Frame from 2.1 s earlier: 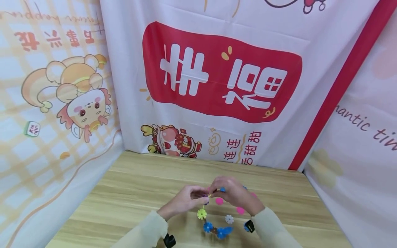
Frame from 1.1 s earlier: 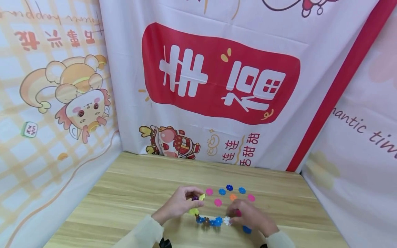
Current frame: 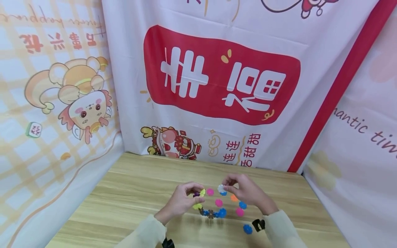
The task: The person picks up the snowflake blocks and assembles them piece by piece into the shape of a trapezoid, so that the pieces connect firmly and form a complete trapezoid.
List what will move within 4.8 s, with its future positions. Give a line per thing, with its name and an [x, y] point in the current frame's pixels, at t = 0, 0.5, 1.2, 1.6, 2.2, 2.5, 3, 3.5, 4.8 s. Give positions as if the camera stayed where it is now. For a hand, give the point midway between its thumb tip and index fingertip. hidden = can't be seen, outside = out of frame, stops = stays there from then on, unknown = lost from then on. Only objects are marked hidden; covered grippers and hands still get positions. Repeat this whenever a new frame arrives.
multicolored snowflake block chain: [205, 211] [205, 211] [204, 214] [203, 216] [198, 212] [196, 213] [198, 217] [202, 221] [206, 225]
white snowflake block: [221, 188] [209, 190] [207, 190] [206, 191] [196, 188] [195, 189] [197, 190] [201, 191] [205, 195]
left hand: [203, 193] [204, 194] [206, 195] [205, 192] [192, 188] [191, 188] [193, 189] [197, 191] [201, 195]
right hand: [219, 188] [208, 189] [207, 190] [204, 192] [206, 187] [205, 193] [211, 193] [212, 189] [209, 194]

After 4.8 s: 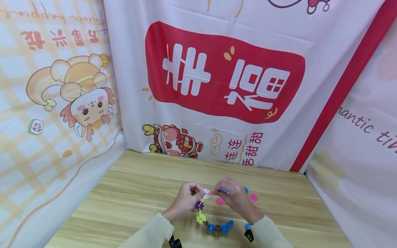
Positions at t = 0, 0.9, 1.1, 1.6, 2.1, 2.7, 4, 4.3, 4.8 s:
multicolored snowflake block chain: [207, 223] [207, 220] [206, 214] [205, 213] [205, 213] [205, 214] [207, 209] [206, 209] [204, 213]
pink snowflake block: [220, 201] [220, 201] [220, 201] [219, 200] [220, 194] [213, 193] [213, 188] [210, 187] [208, 189]
left hand: [202, 194] [209, 194] [206, 194] [204, 195] [205, 195] [204, 196] [209, 188] [206, 186] [204, 187]
right hand: [210, 193] [212, 193] [217, 194] [216, 201] [218, 194] [211, 192] [214, 187] [221, 186] [220, 190]

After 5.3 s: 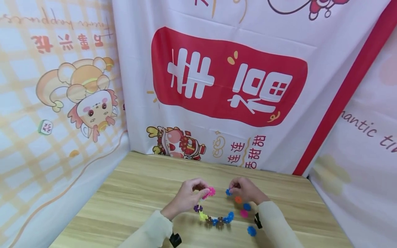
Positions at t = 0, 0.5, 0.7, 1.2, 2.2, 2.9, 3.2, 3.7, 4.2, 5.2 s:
light blue snowflake block: [228, 192] [225, 186] [222, 186] [222, 190] [221, 193] [221, 195] [221, 195] [221, 193] stops
dark blue snowflake block: [235, 190] [235, 190] [235, 190] [235, 190] [235, 190] [235, 190] [235, 189] [234, 187] [228, 186] [225, 188]
left hand: [207, 190] [210, 190] [210, 190] [210, 191] [221, 194] [219, 198] [219, 197] [220, 195] [219, 193] [220, 191]
right hand: [227, 191] [224, 185] [222, 186] [218, 189] [222, 193] [232, 188] [230, 190] [231, 187] [225, 186] [220, 187]

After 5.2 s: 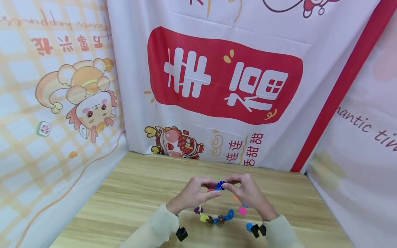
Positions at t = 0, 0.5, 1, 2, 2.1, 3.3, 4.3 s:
multicolored snowflake block chain: [205, 217] [214, 214] [213, 214] [212, 216] [212, 217] [209, 227] [212, 215]
light blue snowflake block: [218, 188] [218, 190] [212, 187] [209, 188] [210, 188] [209, 191] hidden
dark blue snowflake block: [221, 185] [222, 185] [215, 182] [211, 181] stops
light blue snowflake block: [249, 227] [249, 227] [249, 227] [239, 185] [233, 179] [219, 181] [218, 182]
left hand: [218, 188] [218, 183] [211, 180] [207, 180] [207, 180] [208, 182] [217, 185]
right hand: [218, 185] [229, 191] [248, 223] [237, 187] [231, 180] [217, 182] [235, 195]

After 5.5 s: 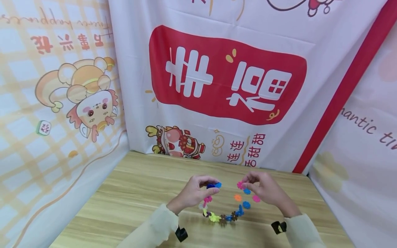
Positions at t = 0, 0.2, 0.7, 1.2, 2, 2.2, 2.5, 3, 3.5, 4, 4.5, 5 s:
white snowflake block: hidden hidden hidden [208, 211] [209, 210] [208, 210] [208, 210] [211, 214] [210, 217] stops
pink snowflake block: hidden hidden hidden hidden [209, 205] [208, 205] [208, 205] [211, 208] [210, 211] stops
dark blue snowflake block: [211, 187] [211, 186] [212, 187] [212, 188] [207, 187] [207, 187] [205, 188] [208, 190] [209, 191] [206, 192] stops
light blue snowflake block: [218, 185] [219, 185] [219, 186] [218, 186] [211, 183] [209, 183] [208, 183] [212, 185] [212, 186] [210, 186] hidden hidden
pink snowflake block: [241, 185] [237, 181] [226, 183] [222, 184] [215, 177] [214, 176] [212, 177] [216, 178] [216, 179] [213, 179] [211, 179] [210, 181]
light blue snowflake block: [247, 205] [247, 205] [247, 205] [247, 205] [247, 205] [247, 205] [248, 206] [240, 182] [226, 183] [220, 182] stops
left hand: [217, 187] [217, 186] [218, 187] [219, 185] [212, 177] [210, 176] [208, 176] [212, 177] [212, 179] [209, 179] [207, 179] [206, 181]
right hand: [239, 185] [235, 180] [224, 183] [221, 184] [241, 197] [242, 206] [244, 204] [238, 184] [224, 185] [218, 185] [216, 183] [214, 185]

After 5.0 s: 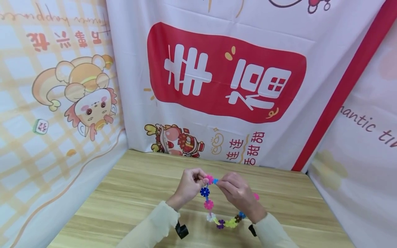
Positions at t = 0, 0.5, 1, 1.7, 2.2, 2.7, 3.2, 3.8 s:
multicolored snowflake block chain: [216, 221] [215, 223] [215, 220] [213, 208] [209, 208] [211, 209] stops
white snowflake block: [211, 217] [210, 219] [211, 216] [205, 203] [202, 202] [204, 203] stops
pink snowflake block: [209, 205] [209, 206] [209, 204] [204, 195] [201, 195] [203, 196] stops
dark blue snowflake block: [205, 192] [205, 193] [206, 193] [202, 187] stops
orange snowflake block: hidden hidden hidden hidden [237, 196] [239, 189] [232, 185] [222, 186]
left hand: [206, 179] [206, 181] [211, 179] [215, 182] stops
right hand: [213, 183] [213, 185] [213, 183] [233, 181] [233, 195] [235, 190] [227, 186] [219, 188]

